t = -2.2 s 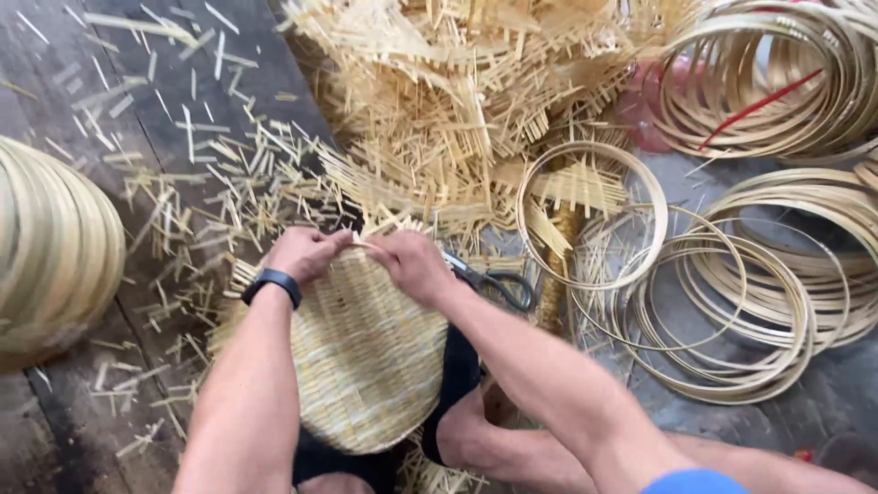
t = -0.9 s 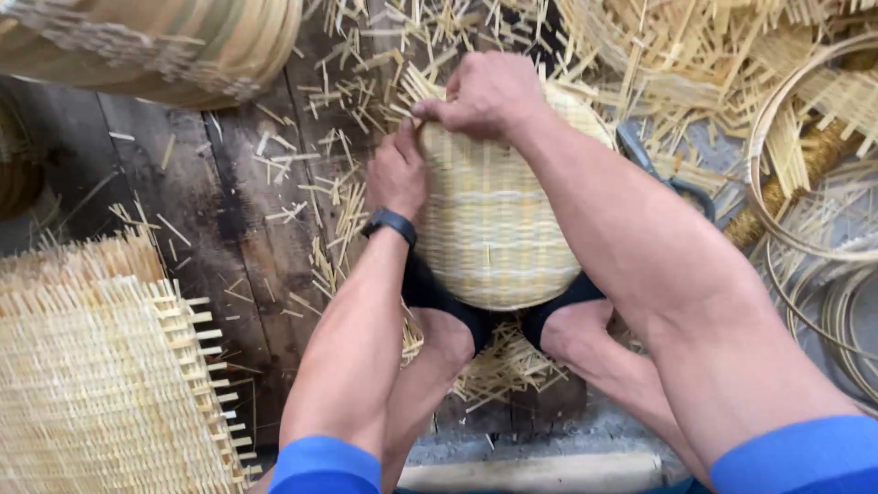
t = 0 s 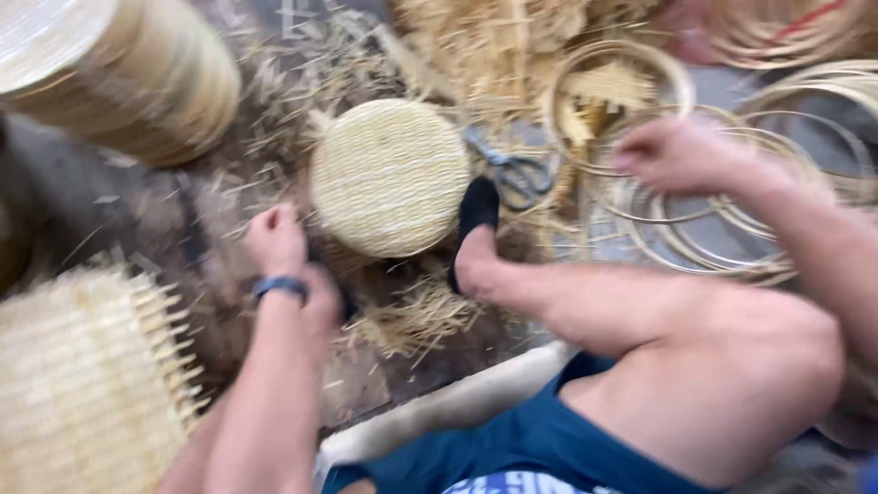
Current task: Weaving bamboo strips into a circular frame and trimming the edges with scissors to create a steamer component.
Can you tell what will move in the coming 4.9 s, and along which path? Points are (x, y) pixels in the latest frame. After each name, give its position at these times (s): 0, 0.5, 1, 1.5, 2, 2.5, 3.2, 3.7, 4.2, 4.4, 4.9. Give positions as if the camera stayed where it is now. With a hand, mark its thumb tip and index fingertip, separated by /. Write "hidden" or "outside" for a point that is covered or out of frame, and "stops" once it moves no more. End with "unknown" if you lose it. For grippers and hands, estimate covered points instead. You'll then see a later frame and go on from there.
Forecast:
round woven bamboo tray: (390, 178) (390, 212) (383, 196) (388, 220) (385, 222) (382, 219) (377, 215) (384, 225) (384, 226) (389, 226) (390, 233)
dark round wooden mold: hidden hidden (382, 190) (391, 215) (387, 218) (384, 213) (381, 210) (390, 222) (387, 222) (392, 224) (392, 230)
gray metal scissors: (505, 167) (505, 167) (505, 167) (492, 178) (506, 197) (502, 210) (448, 170) (464, 185) (456, 177) (445, 172) (449, 182)
left hand: (283, 204)/(280, 208) (321, 194)/(314, 202) (251, 189)/(292, 191) (375, 193)/(316, 211) (424, 218)/(350, 187) (417, 219)/(343, 179) (414, 227)/(343, 177) (415, 247)/(363, 175) (418, 249)/(379, 178) (428, 216)/(390, 181) (429, 222)/(416, 205)
right hand: (613, 168)/(615, 157) (451, 193)/(471, 195) (498, 150)/(478, 167) (490, 191)/(492, 185) (516, 230)/(523, 216) (495, 235)/(505, 215) (461, 185)/(479, 169) (472, 188)/(482, 177) (480, 181)/(488, 180) (455, 185)/(475, 165) (464, 189)/(477, 174)

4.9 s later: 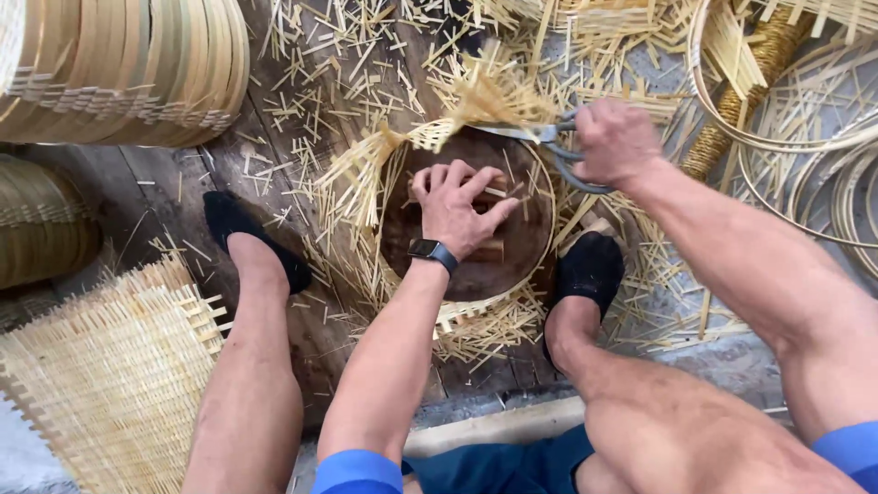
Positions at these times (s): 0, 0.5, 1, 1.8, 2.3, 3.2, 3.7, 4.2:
round woven bamboo tray: (464, 213) (454, 218) stops
dark round wooden mold: (465, 213) (454, 218) stops
gray metal scissors: (554, 137) (551, 140) (553, 147) (568, 164) (541, 135) (659, 40) (623, 176) (564, 156)
left hand: (514, 205)/(500, 182) (519, 216)/(489, 193) (501, 221)/(426, 175) (486, 259)/(468, 177) (491, 241)/(470, 187) (479, 207)/(417, 184) (488, 171)/(397, 195) (489, 181)/(436, 168)
right hand: (575, 144)/(599, 123) (581, 140)/(593, 128) (574, 135)/(579, 123) (577, 142)/(579, 124) (573, 152)/(607, 132) (610, 68)/(618, 75) (632, 200)/(657, 168) (598, 160)/(607, 159)

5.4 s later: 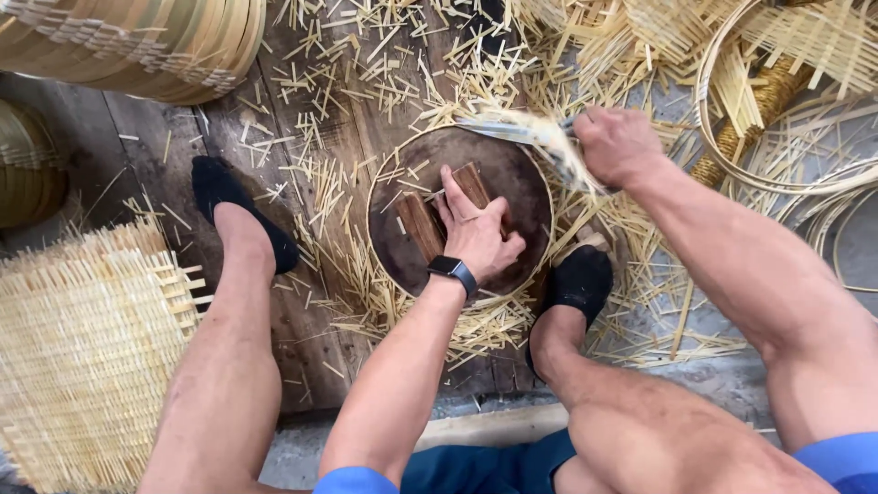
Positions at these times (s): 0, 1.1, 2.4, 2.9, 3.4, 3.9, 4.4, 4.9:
round woven bamboo tray: (460, 213) (465, 222) (481, 221) (480, 213) (486, 177) (475, 153) (476, 158) (497, 50)
dark round wooden mold: (460, 213) (469, 219) (483, 220) (484, 212) (487, 175) (471, 153) (473, 159) (510, 95)
gray metal scissors: (551, 136) (648, 90) stops
left hand: (519, 235)/(504, 216) (508, 127)/(496, 122) (428, 155)/(416, 155) (404, 204)/(396, 218) (446, 240)/(446, 243) (472, 241)/(469, 247) (412, 204)/(405, 211) (438, 112)/(425, 82)
right hand: (583, 152)/(590, 132) (547, 198)/(556, 187) (572, 217)/(580, 212) (570, 207)/(580, 206) (574, 187)/(581, 187) (553, 186)/(562, 190) (509, 151)/(522, 124) (480, 142)/(494, 103)

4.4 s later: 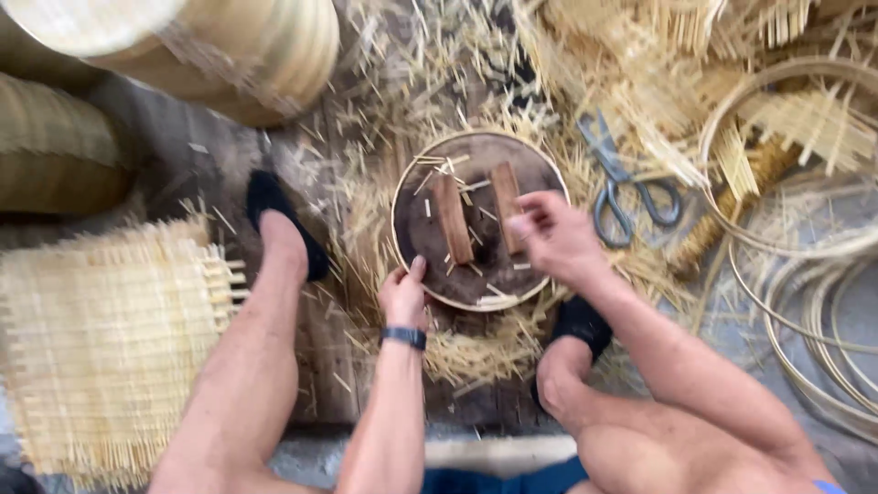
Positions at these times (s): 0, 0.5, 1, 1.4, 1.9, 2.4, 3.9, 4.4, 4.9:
round woven bamboo tray: (480, 220) (514, 134) (494, 156) (411, 156) (482, 196) (492, 156) outside stops
dark round wooden mold: (480, 220) (532, 170) (543, 234) (528, 210) (516, 198) (503, 186) stops
square woven bamboo mat: (110, 350) (110, 350) (110, 350) (110, 350) (110, 350) (110, 350) (110, 350) (110, 350) (312, 216)
left hand: (419, 254)/(411, 261) (473, 176)/(459, 153) (445, 162)/(438, 135) (296, 108)/(322, 134) (422, 145)/(414, 143) (488, 258)/(502, 232) (227, 149)/(176, 96) unknown
right hand: (516, 216)/(527, 195) (497, 204)/(508, 175) (573, 259)/(566, 218) (543, 270)/(535, 248) (561, 291)/(549, 277) (563, 283)/(555, 275) (580, 284)/(569, 271) (573, 293)/(565, 283) (570, 256)/(562, 252)

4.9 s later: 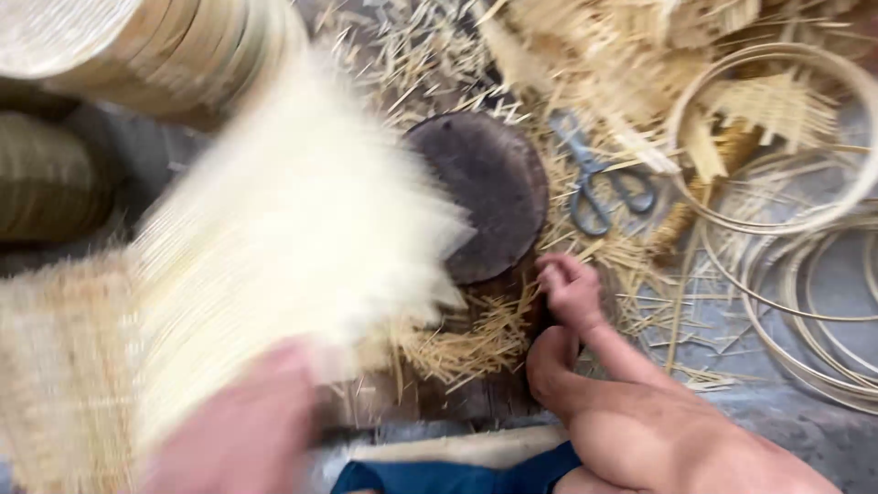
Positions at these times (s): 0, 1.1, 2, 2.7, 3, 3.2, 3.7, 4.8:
square woven bamboo mat: (288, 254) (441, 198) (439, 215) (449, 224) stops
thin bamboo hoop: (772, 137) (772, 137) (794, 117) (530, 142) (492, 175) (500, 194) (481, 188) (441, 220)
left hand: outside/(348, 447) (374, 235)/(364, 229) (352, 229)/(306, 223) (360, 154)/(403, 148) (349, 184)/(377, 191) (350, 199)/(373, 222) (340, 215)/(365, 241) (358, 235)/(349, 225)
right hand: (547, 267)/(539, 264) (600, 174)/(622, 156) (778, 211)/(777, 215) (610, 262)/(609, 249) (675, 90)/(640, 104) (654, 77)/(645, 137) (631, 142)/(611, 175) (538, 191)/(537, 180)

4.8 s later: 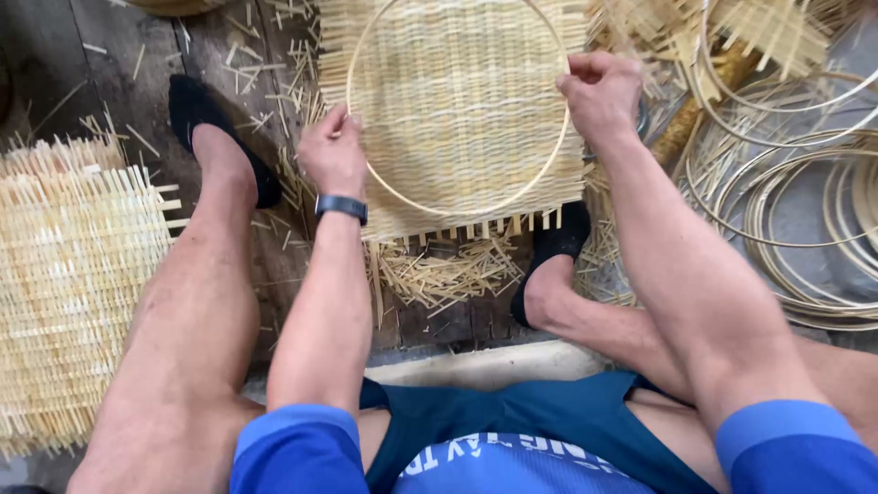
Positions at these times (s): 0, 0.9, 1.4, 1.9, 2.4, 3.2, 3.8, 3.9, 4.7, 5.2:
square woven bamboo mat: (460, 103) (471, 108) (468, 101) (485, 81) (498, 97) (481, 112) (473, 128) (470, 132) (458, 94) (458, 112)
thin bamboo hoop: (458, 99) (470, 105) (468, 99) (484, 96) (501, 110) (478, 121) (472, 133) (469, 135) (458, 95) (459, 112)
left hand: (353, 116)/(341, 103) (373, 126)/(366, 107) (371, 121)/(367, 111) (394, 101)/(381, 79) (484, 2)/outside outside/(460, 26) outside/(458, 28) outside/(456, 27) (357, 23)/(352, 53) (361, 37)/(371, 82)
right hand: (566, 78)/(566, 65) (564, 79)/(573, 72) (569, 76)/(576, 72) (551, 87)/(575, 52) (456, 202)/(460, 154) (504, 9)/(502, 16) (539, 35)/(529, 48) (549, 45)/(533, 74) outside/(401, 8) (379, 16)/(427, 41)

